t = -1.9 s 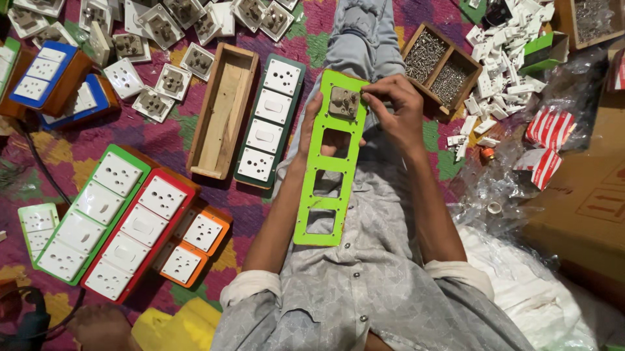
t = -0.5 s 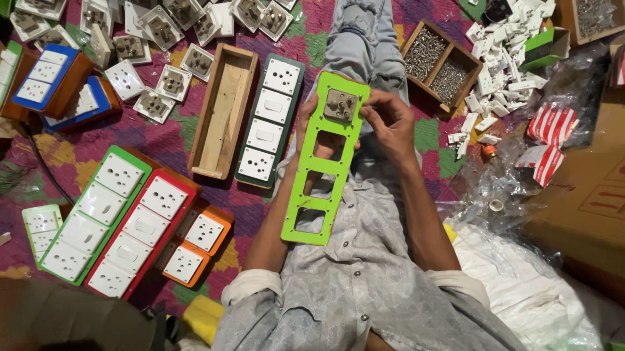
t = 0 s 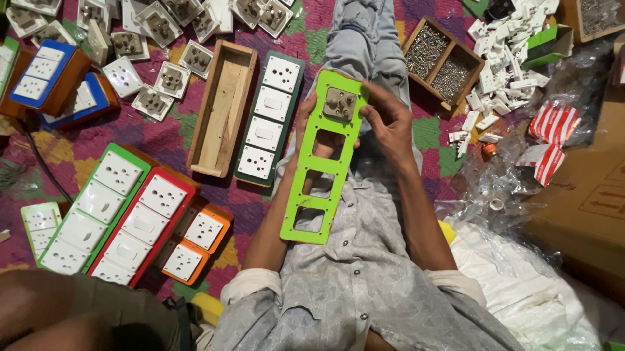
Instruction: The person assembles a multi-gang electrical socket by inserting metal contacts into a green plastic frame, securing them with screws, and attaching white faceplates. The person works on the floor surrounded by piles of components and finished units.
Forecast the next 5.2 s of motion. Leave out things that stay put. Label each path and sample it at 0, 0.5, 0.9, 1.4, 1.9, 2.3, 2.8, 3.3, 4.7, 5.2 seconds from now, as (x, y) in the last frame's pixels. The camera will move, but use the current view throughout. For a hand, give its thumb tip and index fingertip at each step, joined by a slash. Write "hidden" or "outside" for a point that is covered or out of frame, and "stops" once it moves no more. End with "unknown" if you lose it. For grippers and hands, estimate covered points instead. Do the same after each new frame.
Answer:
lime green four-slot frame with socket: (324, 157) (327, 156) (360, 127) (308, 155) (308, 155) (309, 154) (308, 155) (306, 154) (305, 149) (307, 145)
left hand: (311, 96)/(339, 87) (318, 93)/(350, 91) (404, 152)/(407, 74) (361, 161)/(364, 115) (361, 162)/(361, 110) (362, 161)/(361, 112) (361, 162)/(362, 111) (359, 157)/(363, 110) (358, 154)/(358, 105) (359, 152)/(363, 107)
right hand: (364, 111)/(368, 91) (366, 109)/(381, 100) (400, 109)/(404, 99) (427, 66)/(427, 57) (428, 61)/(430, 58) (434, 78)/(436, 79) (386, 143)/(387, 142) (376, 140)/(385, 130) (378, 136)/(383, 127) (377, 133)/(389, 127)

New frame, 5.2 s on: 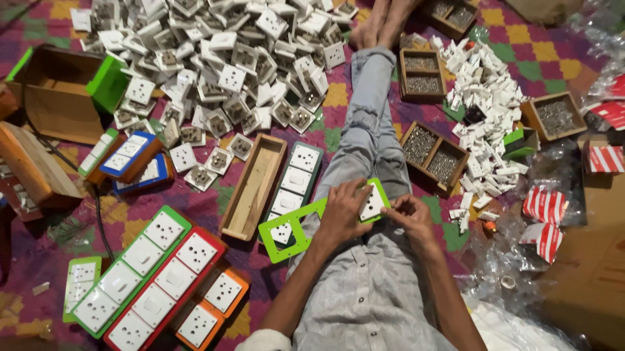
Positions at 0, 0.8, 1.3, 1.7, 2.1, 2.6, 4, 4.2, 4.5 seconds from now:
lime green four-slot frame with socket: (324, 219) (351, 236) (314, 222) (323, 165) (314, 166) (332, 166) (367, 182) (366, 188) (363, 190)
left hand: (370, 227)/(372, 188) (381, 213)/(389, 180) (329, 198)/(371, 200) (324, 200)/(373, 200) (309, 207)/(367, 204) (319, 202)/(373, 201) (346, 210)/(391, 223) (344, 212)/(389, 224) (342, 213)/(387, 224)
right hand: (386, 212)/(396, 207) (400, 195)/(410, 178) (396, 208)/(394, 208) (382, 225)/(372, 217) (364, 231)/(363, 241) (438, 171)/(439, 167) (442, 200)/(449, 194) (426, 229)/(429, 222) (396, 245)/(396, 238)

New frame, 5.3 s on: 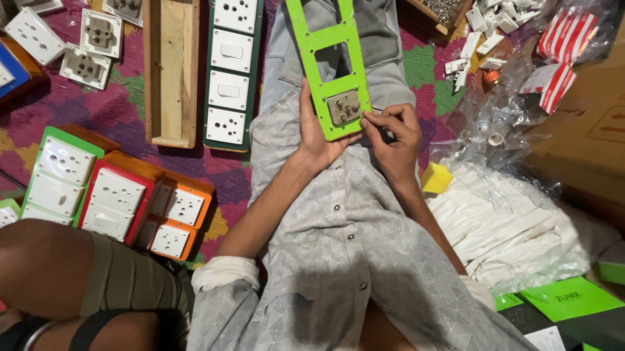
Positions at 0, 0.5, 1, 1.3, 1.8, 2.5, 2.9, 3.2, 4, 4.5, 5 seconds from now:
lime green four-slot frame with socket: (329, 44) (328, 45) (328, 45) (327, 45) (330, 43) (346, 41) (394, 24) (310, 91) (385, 46) (376, 90) (360, 89)
left hand: (300, 83)/(360, 90) (299, 82)/(361, 91) (297, 82)/(361, 91) (296, 82)/(360, 91) (298, 80)/(361, 90) (333, 91)/(357, 84) (353, 108)/(354, 82) (358, 121)/(352, 79) (368, 84)/(365, 91) (372, 66)/(373, 55) outside
right hand: (364, 122)/(369, 112) (365, 121)/(369, 112) (360, 130)/(367, 114) (362, 132)/(368, 117) (358, 134)/(367, 118) (360, 120)/(375, 84) (446, 113)/(421, 99) (417, 108)/(389, 104) (369, 110)/(374, 101) (335, 142)/(349, 106) (361, 111)/(363, 101)

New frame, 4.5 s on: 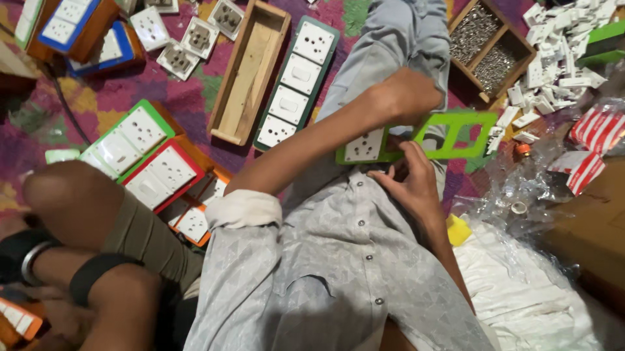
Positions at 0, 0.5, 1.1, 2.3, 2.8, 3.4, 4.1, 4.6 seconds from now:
lime green four-slot frame with socket: (418, 137) (404, 131) (406, 129) (404, 134) (414, 134) stops
white switch module: (178, 59) (178, 59) hidden (427, 157) (398, 132) (401, 130) (450, 159) (397, 138)
left hand: (417, 115)/(420, 107) (252, 5)/(241, 8) (202, 56)/(157, 39) (402, 173)/(391, 143) (378, 141)/(368, 107) (378, 141)/(367, 110) (376, 142)/(367, 109) (372, 138)/(367, 109)
right hand: (371, 172)/(392, 144) (401, 151)/(404, 143) (410, 144)/(407, 142) (414, 179)/(450, 143) (415, 148)/(397, 132) (394, 154)/(412, 112) (488, 163)/(430, 144) (394, 160)/(396, 122)

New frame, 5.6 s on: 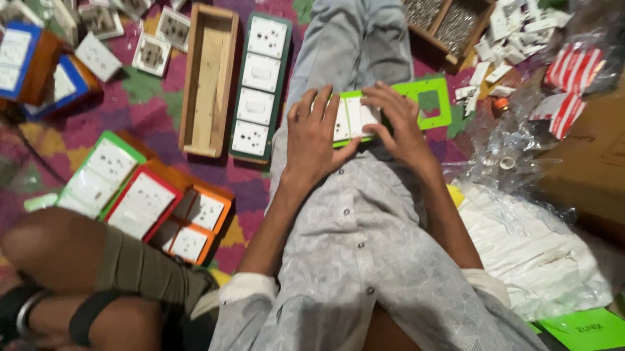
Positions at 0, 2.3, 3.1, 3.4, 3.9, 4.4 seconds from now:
lime green four-slot frame with socket: (384, 111) (394, 114) (397, 111) (396, 110) (387, 114) (388, 54)
white switch module: (363, 116) (369, 121) (366, 125) (364, 122) (367, 122) (345, 85)
left hand: (356, 137)/(336, 95) (370, 140)/(354, 105) (367, 141)/(353, 101) (365, 141)/(351, 102) (359, 155)/(351, 108) (347, 127)/(324, 86)

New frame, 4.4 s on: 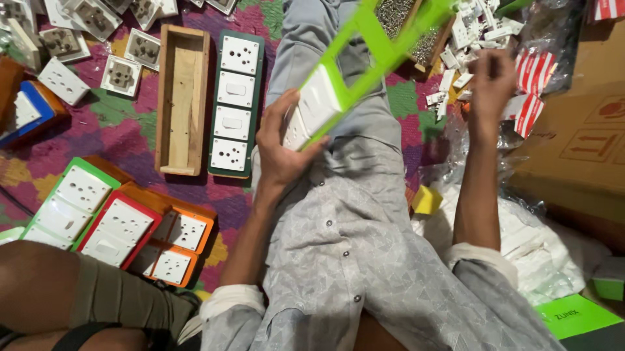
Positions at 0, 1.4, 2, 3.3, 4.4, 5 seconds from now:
lime green four-slot frame with socket: (356, 68) (289, 31) (279, 34) (279, 34) (273, 36) (274, 36)
white switch module: (318, 99) (294, 62) (287, 62) (287, 59) (281, 59) (280, 60)
left hand: (323, 139)/(298, 101) (272, 85)/(304, 62) (267, 83)/(297, 69) (265, 82)/(293, 66) (259, 81)/(288, 62) (257, 81)/(286, 60)
right hand: (477, 52)/(475, 52) (370, 58)/(374, 50) (308, 84)/(307, 72) (311, 76)/(310, 67) (306, 79)/(304, 64) (305, 81)/(304, 71)

